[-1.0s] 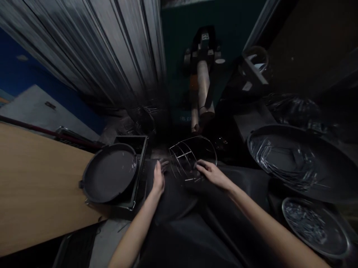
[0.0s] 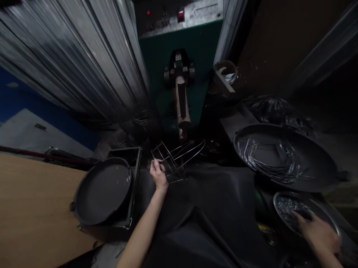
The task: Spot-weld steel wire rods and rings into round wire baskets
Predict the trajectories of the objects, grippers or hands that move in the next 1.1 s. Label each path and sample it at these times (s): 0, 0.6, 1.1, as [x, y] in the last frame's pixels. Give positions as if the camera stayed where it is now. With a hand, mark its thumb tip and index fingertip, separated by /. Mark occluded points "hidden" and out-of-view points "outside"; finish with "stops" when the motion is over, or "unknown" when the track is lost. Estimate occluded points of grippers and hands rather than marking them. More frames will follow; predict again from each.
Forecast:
round wire basket with handles: [175, 159] [169, 156] [170, 156]
small steel piece: [296, 213] [197, 153] [187, 145]
left hand: [155, 159]/[161, 163] [149, 157]/[155, 160] [149, 153]/[156, 157]
right hand: [295, 207]/[297, 206] [195, 152]/[198, 154] [186, 147]/[189, 147]

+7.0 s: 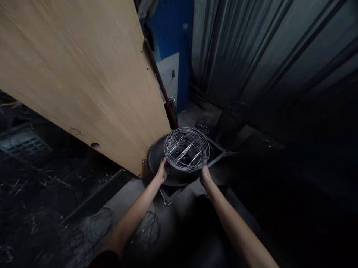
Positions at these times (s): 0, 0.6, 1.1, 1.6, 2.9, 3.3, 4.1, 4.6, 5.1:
round wire basket frame: hidden hidden [210, 173] hidden hidden hidden outside outside hidden
left hand: [167, 157]/[169, 156] [170, 164]/[159, 154] [193, 160]/[191, 158] unknown

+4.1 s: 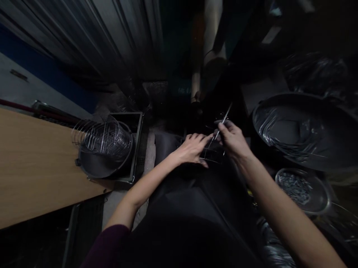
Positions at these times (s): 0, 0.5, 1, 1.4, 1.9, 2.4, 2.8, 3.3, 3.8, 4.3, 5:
round wire basket frame: [206, 151] [200, 130] [202, 112] [199, 111] [199, 108] [196, 111] [197, 108] [198, 115] stops
U-shaped steel wire rod: [223, 123] [217, 96] [204, 92] [200, 93] [201, 98] [200, 100] [207, 90] [204, 96] [202, 101] hidden hidden
U-shaped steel wire rod: hidden hidden hidden hidden hidden hidden hidden hidden hidden [260, 93] [214, 99]
left hand: [207, 165]/[212, 134] [194, 134]/[198, 117] [188, 120]/[186, 103] [189, 118]/[184, 98] [188, 113]/[181, 93] [188, 111]/[180, 90] [190, 110]/[183, 91] [166, 142]/[158, 132] [263, 145]/[269, 141] [234, 130]/[235, 136] [184, 111]/[174, 90]
right hand: [219, 120]/[218, 122] [210, 97]/[211, 98] [202, 82]/[207, 89] [197, 83]/[206, 87] [197, 81]/[205, 87] [198, 83]/[204, 86] [215, 77]/[213, 80] unknown

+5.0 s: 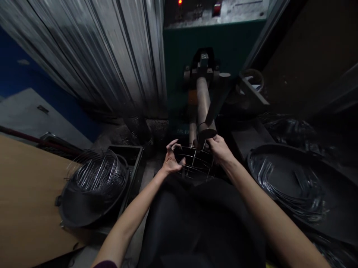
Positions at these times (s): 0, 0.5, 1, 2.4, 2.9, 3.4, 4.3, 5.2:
round wire basket frame: [195, 163] [191, 162] [196, 163] [208, 231] [203, 224] [205, 219] [199, 161] [197, 162]
U-shaped steel wire rod: [211, 153] [205, 153] [209, 156] [206, 174] [206, 177] [212, 179] [209, 149] [208, 149]
left hand: [185, 158]/[177, 140] [182, 157]/[173, 140] [182, 155]/[174, 138] [214, 189]/[217, 189] [209, 173]/[214, 178] [192, 229]/[200, 209] [190, 164]/[182, 146] [187, 159]/[182, 146]
right hand: [203, 133]/[206, 137] [197, 133]/[202, 139] [198, 133]/[201, 137] [205, 163]/[196, 154] [207, 199]/[201, 190] [205, 196]/[207, 193] [198, 138]/[203, 140] [203, 133]/[210, 138]

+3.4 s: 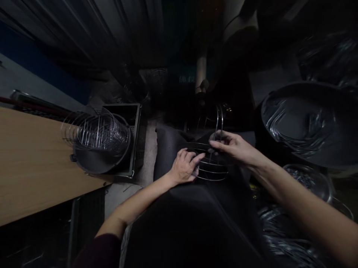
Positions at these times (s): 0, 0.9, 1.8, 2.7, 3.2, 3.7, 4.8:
round wire basket frame: [207, 161] [206, 105] [203, 107] [199, 106] [203, 118] [217, 128] [201, 177]
U-shaped steel wire rod: [222, 123] [222, 85] [220, 86] [227, 85] [232, 84] [236, 116] [207, 116]
left hand: [194, 169]/[202, 153] [194, 110]/[185, 86] [190, 106]/[184, 88] unknown
right hand: [212, 141]/[212, 138] [209, 69]/[214, 74] [216, 61]/[224, 70] [203, 66]/[210, 64] [228, 68]/[225, 78] [266, 126]/[260, 110] [222, 122]/[211, 113]

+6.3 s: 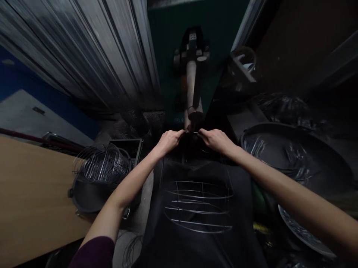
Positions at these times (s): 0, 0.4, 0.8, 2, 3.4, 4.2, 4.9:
round wire basket frame: [198, 201] [196, 198] [200, 197] [191, 150] [180, 148] [179, 148] [173, 153]
U-shaped steel wire rod: [193, 134] [191, 133] [193, 132] [203, 143] [191, 144] [191, 141] hidden
small steel piece: hidden hidden hidden [297, 210] [192, 138] [194, 138] hidden
left hand: [181, 135]/[185, 133] [181, 136]/[182, 134] [182, 135]/[183, 135] [173, 149]/[174, 150] [158, 143]/[164, 148] [157, 138]/[162, 143] [165, 157]/[170, 161]
right hand: [199, 135]/[199, 135] [198, 135]/[201, 139] [203, 136]/[204, 141] [295, 212]/[298, 213] [193, 140]/[196, 141] [194, 139]/[198, 139] [181, 145]/[179, 144]

